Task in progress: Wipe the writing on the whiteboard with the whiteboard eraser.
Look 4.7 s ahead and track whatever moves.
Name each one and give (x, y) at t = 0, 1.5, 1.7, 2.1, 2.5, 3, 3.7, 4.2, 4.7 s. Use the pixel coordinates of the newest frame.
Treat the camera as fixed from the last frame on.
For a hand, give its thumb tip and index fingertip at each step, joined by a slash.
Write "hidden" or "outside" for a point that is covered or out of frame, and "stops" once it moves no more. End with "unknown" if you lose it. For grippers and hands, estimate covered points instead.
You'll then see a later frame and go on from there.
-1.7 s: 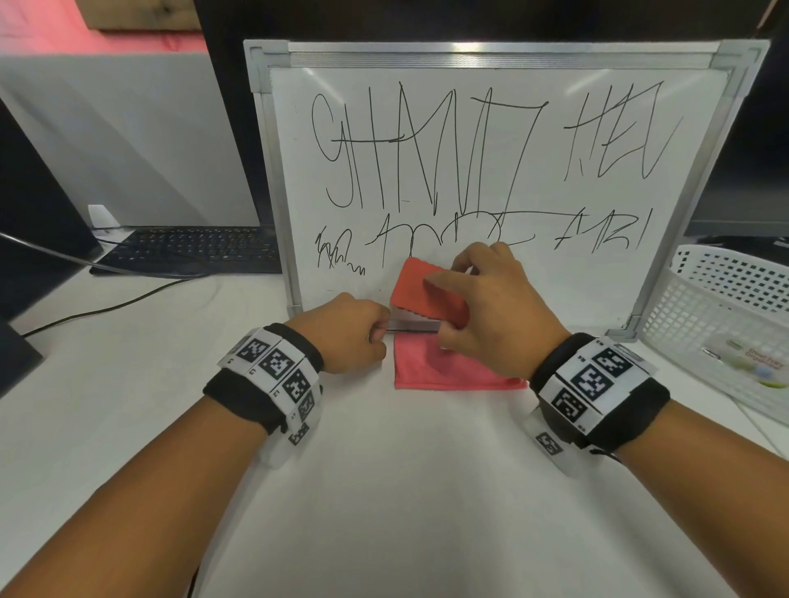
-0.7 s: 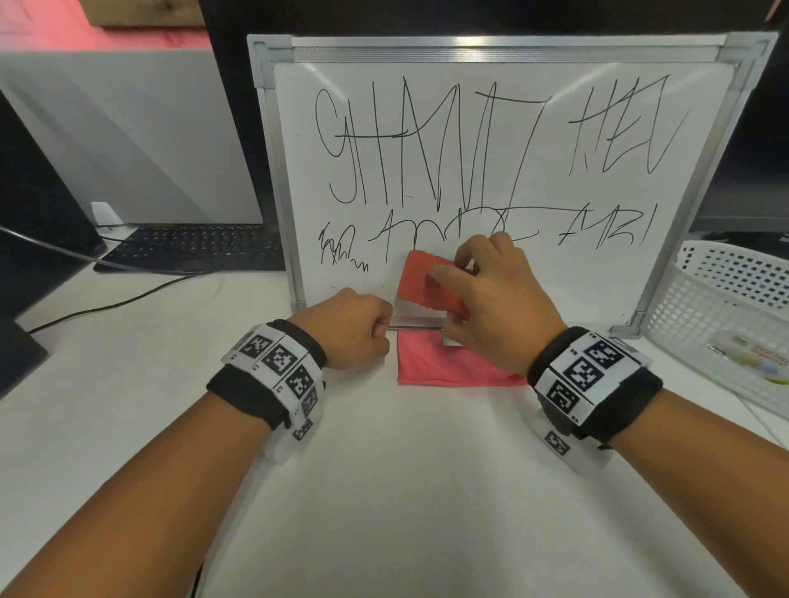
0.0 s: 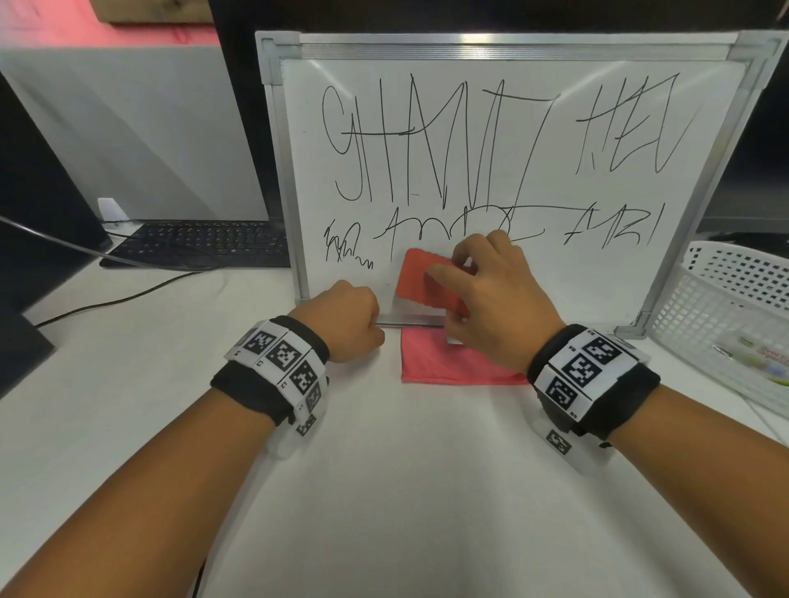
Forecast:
red whiteboard eraser: (432, 281) (393, 287) (386, 287) (379, 287) (375, 280) (365, 286) (356, 288) (353, 279) (346, 269)
left hand: (376, 329)/(364, 336) (351, 334)/(337, 340) (349, 332)/(334, 339) (340, 328)/(327, 333) (338, 325)/(325, 332) (337, 328)/(323, 332) (323, 322)/(304, 326) (313, 326)/(300, 326) (307, 326)/(297, 323)
right hand: (459, 312)/(445, 282) (428, 308)/(411, 285) (424, 308)/(407, 290) (421, 310)/(402, 291) (413, 302)/(396, 283) (386, 314)/(376, 286) (377, 317)/(370, 287) (378, 307)/(372, 281) (372, 298)/(368, 276)

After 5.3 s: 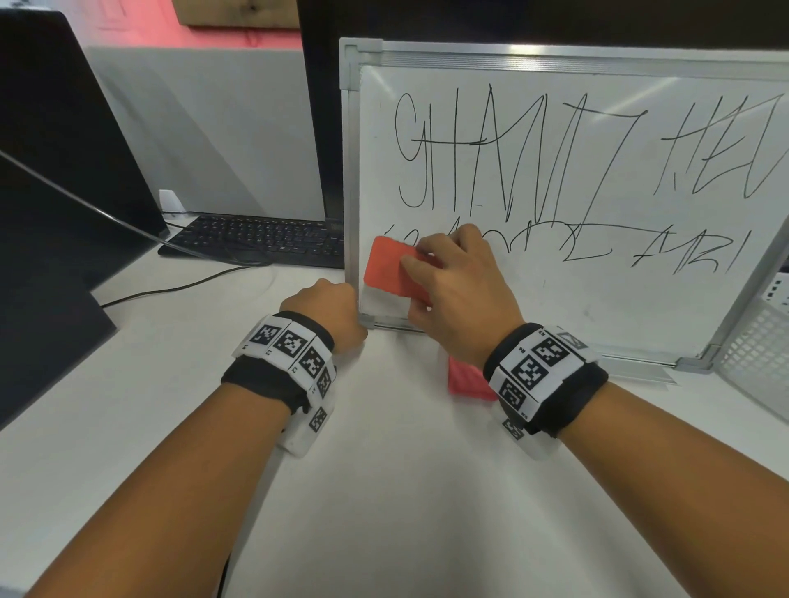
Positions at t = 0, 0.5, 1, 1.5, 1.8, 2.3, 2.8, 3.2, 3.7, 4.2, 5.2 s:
red whiteboard eraser: (397, 270) (396, 259) (410, 305) (396, 287) (395, 293) (405, 260) (418, 255) (425, 278) (413, 277) (416, 293) (456, 279)
left hand: (357, 325)/(347, 317) (360, 319)/(349, 312) (363, 317)/(349, 310) (364, 318)/(349, 311) (364, 318)/(350, 312) (370, 303)/(355, 299) (372, 308)/(356, 305) (376, 309)/(359, 308) (376, 311)/(360, 308) (385, 313)/(367, 314) (415, 271)/(419, 294)
right hand: (422, 296)/(421, 280) (419, 289)/(423, 269) (443, 325)/(434, 309) (423, 316)/(421, 294) (422, 316)/(421, 299) (426, 289)/(430, 267) (438, 287)/(440, 263) (449, 305)/(451, 286) (438, 303)/(441, 285) (446, 317)/(446, 298) (449, 316)/(466, 270)

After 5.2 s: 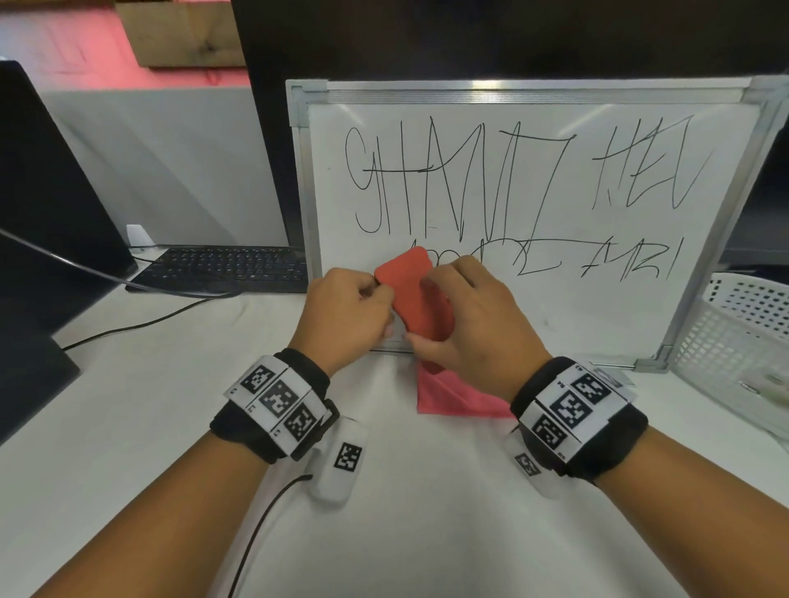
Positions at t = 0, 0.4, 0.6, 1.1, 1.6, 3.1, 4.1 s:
red whiteboard eraser: (415, 300) (406, 303) (402, 297) (393, 291) (393, 295) (382, 293) (384, 297)
left hand: (376, 294)/(382, 316) (407, 291)/(405, 286) (430, 326)/(385, 263) (404, 326)/(373, 243) (357, 319)/(397, 279) (354, 322)/(383, 276) (361, 324)/(386, 278)
right hand: (408, 336)/(424, 291) (428, 341)/(414, 296) (457, 335)/(424, 301) (471, 370)/(475, 368) (487, 379)/(508, 384) (489, 374)/(509, 380) (506, 377)/(525, 381)

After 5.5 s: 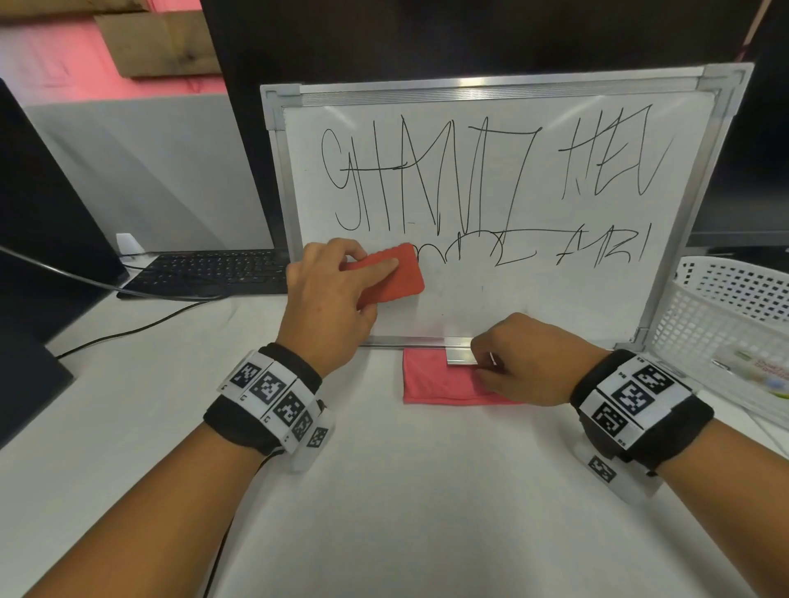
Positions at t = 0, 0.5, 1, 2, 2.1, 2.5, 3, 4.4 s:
red whiteboard eraser: (387, 275) (378, 278) (379, 275) (399, 285) (398, 272) (400, 268) (419, 289) (430, 287)
left hand: (368, 307)/(389, 264) (362, 308)/(378, 265) (364, 307)/(379, 263) (384, 314)/(403, 270) (382, 306)/(398, 261) (386, 301)/(399, 254) (404, 316)/(421, 273) (413, 315)/(432, 275)
right hand: (480, 370)/(501, 372) (480, 369)/(500, 373) (479, 370)/(499, 374) (478, 370)/(498, 372) (479, 368)/(498, 371) (479, 369)/(497, 373) (477, 372)/(496, 373) (503, 364)/(520, 366)

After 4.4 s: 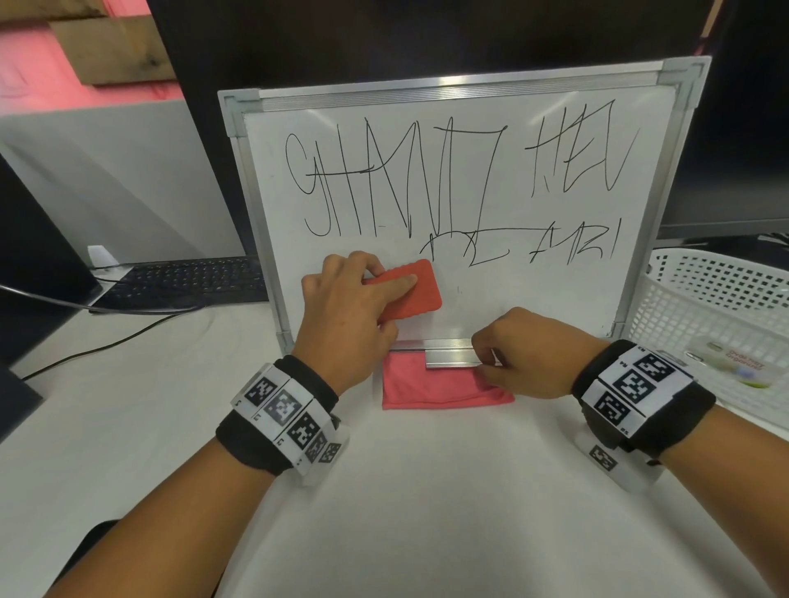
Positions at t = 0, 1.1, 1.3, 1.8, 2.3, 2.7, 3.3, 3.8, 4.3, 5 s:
red whiteboard eraser: (404, 291) (420, 293) (414, 270) (420, 276) (430, 281) (429, 271) (416, 263) (433, 252) (446, 256) (456, 291)
left hand: (388, 320)/(406, 278) (404, 320)/(423, 277) (400, 303)/(413, 256) (406, 308)/(420, 261) (413, 308)/(434, 265) (412, 303)/(431, 258) (404, 297)/(419, 249) (418, 291)/(433, 240) (433, 292)/(449, 242) (443, 311)/(469, 268)

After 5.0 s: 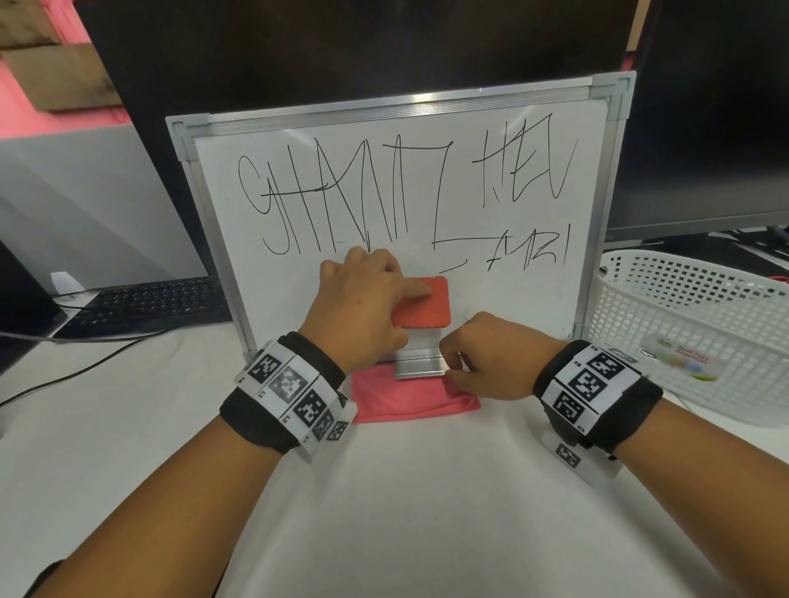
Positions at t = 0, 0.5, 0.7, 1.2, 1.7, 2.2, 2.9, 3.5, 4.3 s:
red whiteboard eraser: (418, 302) (420, 283) (426, 298) (435, 283) (447, 289) (455, 296) (478, 276) (491, 291) (498, 279)
left hand: (405, 322)/(429, 278) (405, 318)/(424, 269) (413, 322)/(435, 279) (415, 316)/(436, 274) (423, 320)/(447, 282) (440, 322)/(462, 283) (460, 308)/(475, 269) (470, 314)/(492, 280) (470, 308)/(496, 273)
right hand: (450, 375)/(462, 373) (450, 373)/(464, 372) (453, 371)/(465, 370) (474, 348)/(501, 352) (497, 333)/(526, 340) (502, 325)/(522, 331) (527, 299)/(539, 305) (529, 301)/(547, 312) (557, 326)/(574, 324)

